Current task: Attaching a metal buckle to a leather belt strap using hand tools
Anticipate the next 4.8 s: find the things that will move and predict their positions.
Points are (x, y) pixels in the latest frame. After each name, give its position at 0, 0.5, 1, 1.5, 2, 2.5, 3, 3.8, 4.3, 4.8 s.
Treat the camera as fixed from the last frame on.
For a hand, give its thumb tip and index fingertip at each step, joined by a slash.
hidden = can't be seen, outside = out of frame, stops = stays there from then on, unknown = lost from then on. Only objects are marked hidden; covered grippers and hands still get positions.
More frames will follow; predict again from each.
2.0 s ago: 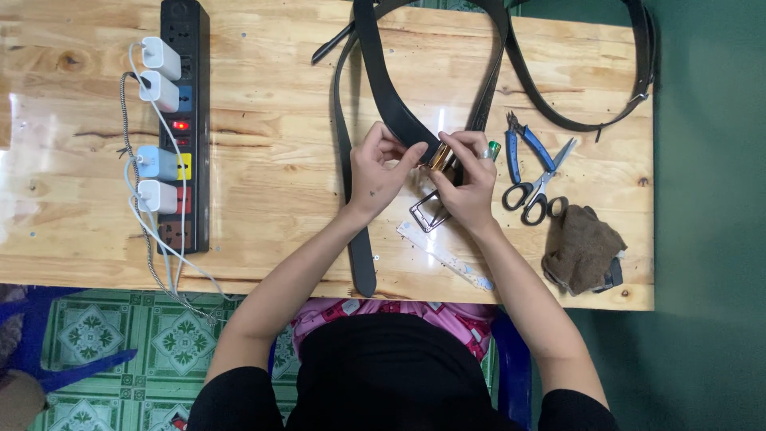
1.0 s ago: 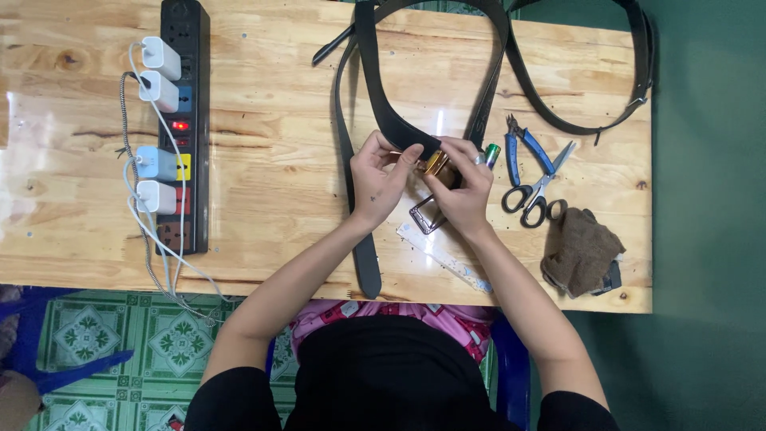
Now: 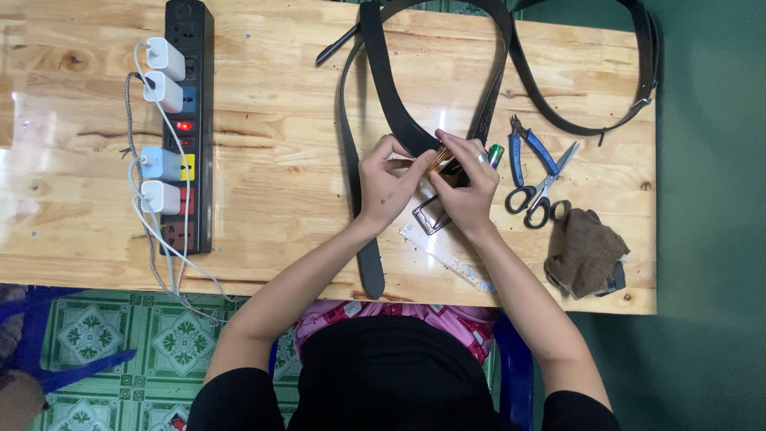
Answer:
black leather belt strap: (387, 91) (390, 90) (391, 92) (385, 87) (378, 84) (376, 84) (368, 96) (377, 91) (385, 95) (387, 94)
gold and black belt buckle: (448, 165) (448, 165) (447, 167) (440, 154) (444, 159) (454, 155) (434, 184) (436, 186) (438, 186) (441, 181)
left hand: (428, 152)/(414, 158) (426, 148)/(420, 146) (426, 155)/(421, 155) (417, 141)/(414, 126) (421, 148)/(421, 139) (426, 150)/(417, 122) (405, 157)/(409, 112) (424, 144)/(419, 115) (429, 147)/(421, 132) (429, 148)/(421, 132)
right hand: (424, 161)/(438, 135) (428, 161)/(441, 134) (427, 158)/(438, 135) (429, 164)/(454, 133) (456, 157)/(448, 164) (448, 156)/(472, 118) (423, 186)/(432, 160) (424, 177)/(426, 151) (426, 175)/(429, 148) (426, 158)/(425, 146)

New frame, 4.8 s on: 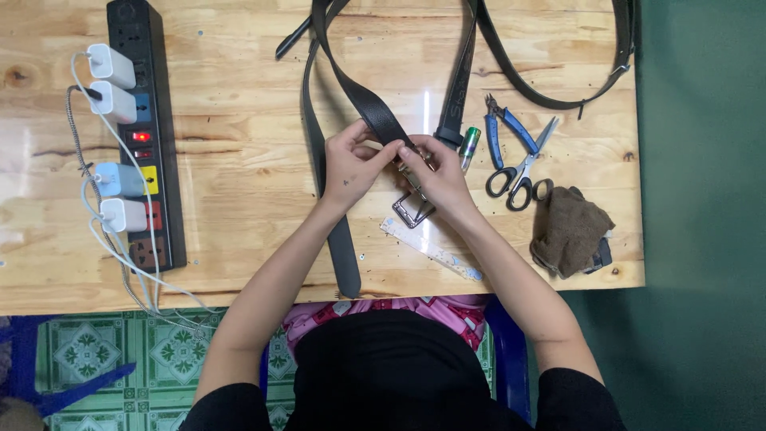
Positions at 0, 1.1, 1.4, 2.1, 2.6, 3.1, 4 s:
black leather belt strap: (351, 86) (342, 87) (342, 86) (343, 81) (366, 67) (355, 61) (299, 189)
gold and black belt buckle: (416, 174) (417, 171) (414, 170) (423, 155) (399, 187) (396, 167) (341, 393)
left hand: (401, 141)/(391, 124) (396, 137)/(384, 127) (395, 133)/(386, 122) (398, 140)/(393, 115) (382, 129)/(383, 114) (384, 142)/(359, 91) (360, 389)/(353, 373)
right hand: (399, 152)/(397, 139) (402, 161)/(401, 145) (400, 159)/(399, 140) (403, 159)/(413, 122) (408, 173)/(378, 168) (391, 191)/(390, 141) (363, 193)/(357, 192)

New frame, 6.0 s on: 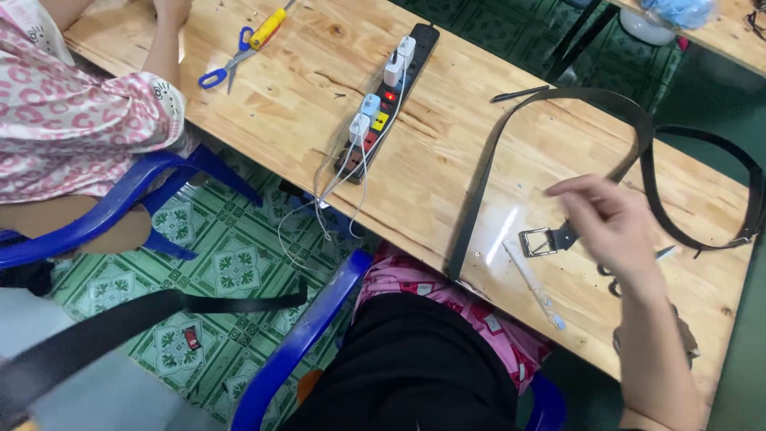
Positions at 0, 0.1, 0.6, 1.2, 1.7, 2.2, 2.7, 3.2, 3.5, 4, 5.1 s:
black leather belt strap: (132, 317) (209, 314) (420, 264) (378, 260) (490, 260) (421, 221) (420, 231) (490, 209) (582, 158) (599, 156) (582, 166)
gold and black belt buckle: hidden (72, 392) (506, 356) (534, 293) (640, 247) (726, 230) outside outside outside outside outside
left hand: (47, 406)/(51, 352) (142, 395)/(142, 331) (493, 372)/(508, 321) (518, 308)/(517, 271) (451, 275)/(449, 255) (271, 238)/(264, 250) (89, 253)/(106, 228) (285, 104)/(306, 75) (479, 23)/(501, 13) (531, 67)/(542, 65) (412, 64)/(418, 48)
right hand: (561, 199)/(545, 198) (509, 233)/(497, 226) (513, 338)/(505, 300) (522, 299)/(515, 299) (609, 246)/(585, 254) (748, 196)/(737, 204) outside/(763, 189) outside outside outside outside

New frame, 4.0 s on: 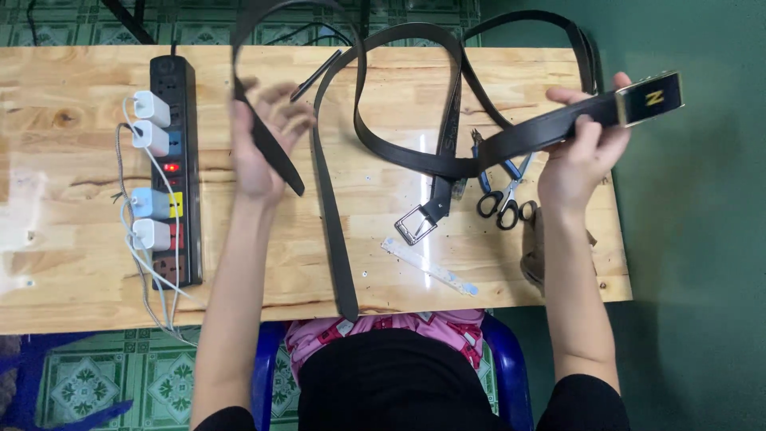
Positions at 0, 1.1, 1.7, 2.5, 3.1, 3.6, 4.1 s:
black leather belt strap: (383, 148) (315, 245) outside outside (372, 387) (361, 386) (362, 382)
gold and black belt buckle: (649, 99) (643, 40) (573, 288) (631, 150) (421, 261) (392, 282) (391, 293)
left hand: (238, 100)/(259, 81) (24, 240)/(17, 212) outside (224, 372)/(247, 327) (342, 300)/(354, 264) (360, 312)/(367, 258) (357, 323)/(369, 287)
right hand: (582, 117)/(622, 81) (741, 15)/(732, 57) (606, 324)/(581, 247) (625, 210)/(607, 120) (425, 283)/(400, 240) (386, 302)/(371, 262) (384, 316)/(379, 272)

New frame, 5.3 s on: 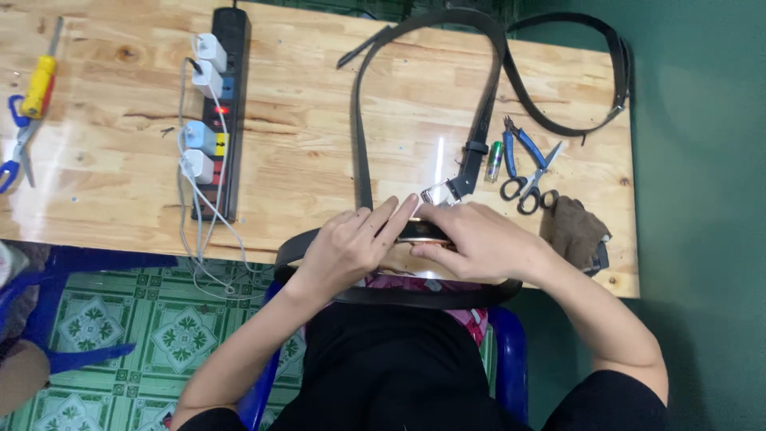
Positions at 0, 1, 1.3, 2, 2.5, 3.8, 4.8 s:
black leather belt strap: (395, 298) (384, 300) (385, 303) (388, 301) (391, 302) (390, 292) (377, 297)
gold and black belt buckle: (424, 232) (408, 267) (406, 267) (409, 266) (407, 264) (424, 257) (410, 272)
left hand: (399, 230)/(411, 201) (391, 285)/(392, 252) (389, 289)/(387, 243) (371, 289)/(371, 253) (381, 285)/(381, 243) (371, 280)/(373, 243) (376, 291)/(381, 255)
right hand: (415, 247)/(418, 229) (410, 285)/(414, 257) (409, 286)/(411, 255) (405, 289)/(415, 255) (409, 286)/(410, 254) (424, 280)/(421, 248) (404, 293)/(403, 257)

